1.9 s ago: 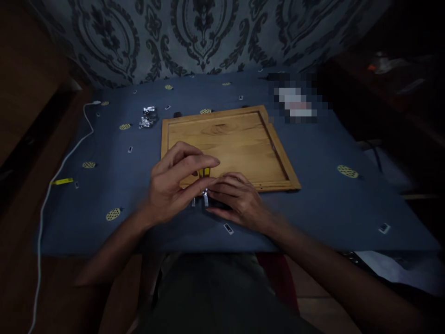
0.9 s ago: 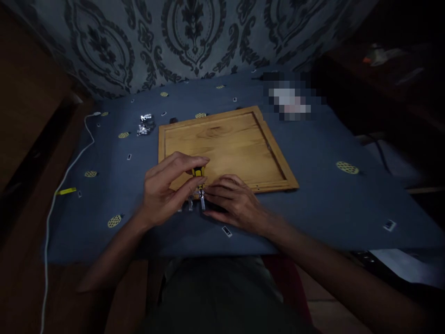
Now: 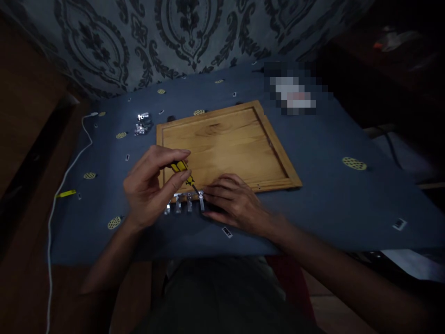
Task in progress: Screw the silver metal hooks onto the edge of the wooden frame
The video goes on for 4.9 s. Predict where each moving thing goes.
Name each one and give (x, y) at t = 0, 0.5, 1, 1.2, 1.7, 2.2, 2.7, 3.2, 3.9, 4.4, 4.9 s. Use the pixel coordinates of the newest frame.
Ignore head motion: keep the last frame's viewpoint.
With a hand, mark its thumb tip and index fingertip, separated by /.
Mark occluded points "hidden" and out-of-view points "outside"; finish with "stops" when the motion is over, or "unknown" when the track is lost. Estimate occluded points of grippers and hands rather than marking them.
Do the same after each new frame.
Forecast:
yellow and black screwdriver: (187, 176) (192, 177) (193, 179) (192, 178) (194, 178) (197, 179) (196, 179) (194, 180) (193, 180) (195, 181) (196, 182)
left hand: (190, 171)/(192, 155) (197, 178)/(202, 162) (203, 182)/(204, 164) (202, 181)/(206, 165) (203, 183)/(208, 167) (202, 183)/(211, 167) (203, 183)/(210, 170) (199, 181)/(208, 165) (202, 182)/(207, 166) (205, 184)/(212, 170) (205, 187)/(215, 173)

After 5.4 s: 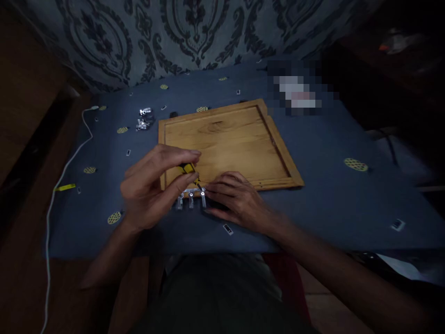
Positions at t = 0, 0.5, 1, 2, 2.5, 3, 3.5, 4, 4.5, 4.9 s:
yellow and black screwdriver: (193, 173) (182, 170) (193, 173) (194, 173) (178, 168) (177, 165) (180, 163) (181, 163) (177, 160) (175, 160)
left hand: (197, 174)/(205, 157) (188, 168)/(191, 151) (203, 178)/(209, 161) (204, 176)/(216, 162) (187, 165)/(193, 150) (189, 165)/(196, 152) (190, 167)/(197, 154) (188, 166)/(198, 154) (184, 162)/(196, 151) (182, 161)/(194, 151)
right hand: (205, 208)/(201, 198) (205, 209)/(202, 198) (205, 209)/(201, 197) (204, 209)/(202, 197) (205, 209)/(200, 198) (206, 208)/(201, 198) (216, 183)/(208, 182) (173, 143)/(165, 141) unknown

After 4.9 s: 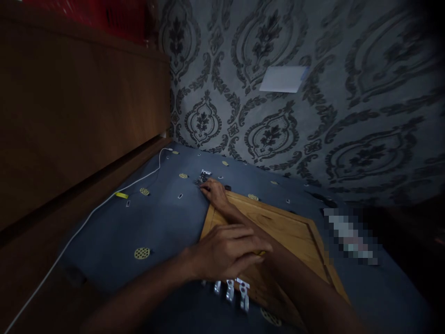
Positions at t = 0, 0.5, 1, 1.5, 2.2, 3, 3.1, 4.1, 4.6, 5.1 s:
yellow and black screwdriver: (262, 253) (261, 253) (261, 253) (249, 245) (238, 238) (245, 252) stops
silver metal hook: hidden hidden hidden (224, 179) (284, 306) (263, 308) (262, 304) stops
left hand: (266, 257)/(273, 250) (265, 258)/(272, 250) (265, 256)/(272, 250) (259, 252)/(268, 245) (237, 223)/(232, 212) (253, 255)/(253, 256) (263, 278)/(260, 278) (252, 330)/(256, 294) (251, 325)/(255, 294) (252, 325)/(253, 294)

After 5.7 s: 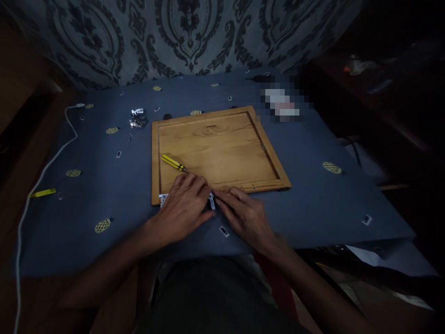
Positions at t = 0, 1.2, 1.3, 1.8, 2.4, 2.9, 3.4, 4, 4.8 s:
right hand: (220, 200)/(209, 191) (216, 201)/(207, 196) (216, 201)/(207, 195) (215, 200)/(208, 194) (215, 201)/(206, 194) (223, 196)/(214, 189) (222, 199)/(213, 197) (221, 202)/(210, 198) (219, 203)/(212, 203)

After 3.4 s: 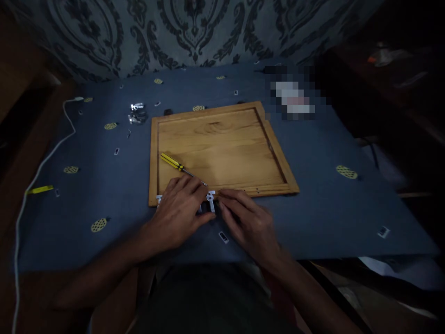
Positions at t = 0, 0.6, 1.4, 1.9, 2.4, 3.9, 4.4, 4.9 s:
left hand: (213, 213)/(207, 198) (214, 211)/(209, 198) (213, 210)/(209, 198) (212, 211)/(209, 197) (211, 211)/(209, 197) (173, 231)/(179, 211) unknown

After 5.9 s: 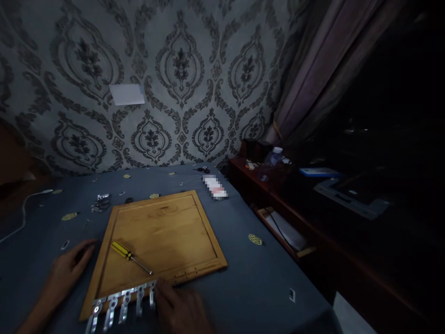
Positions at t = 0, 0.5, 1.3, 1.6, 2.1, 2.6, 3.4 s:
left hand: (94, 245)/(97, 244) (98, 247)/(101, 244) (93, 248)/(103, 242) (93, 256)/(103, 248) (92, 261)/(102, 254) (115, 296)/(118, 272) (155, 317)/(149, 284)

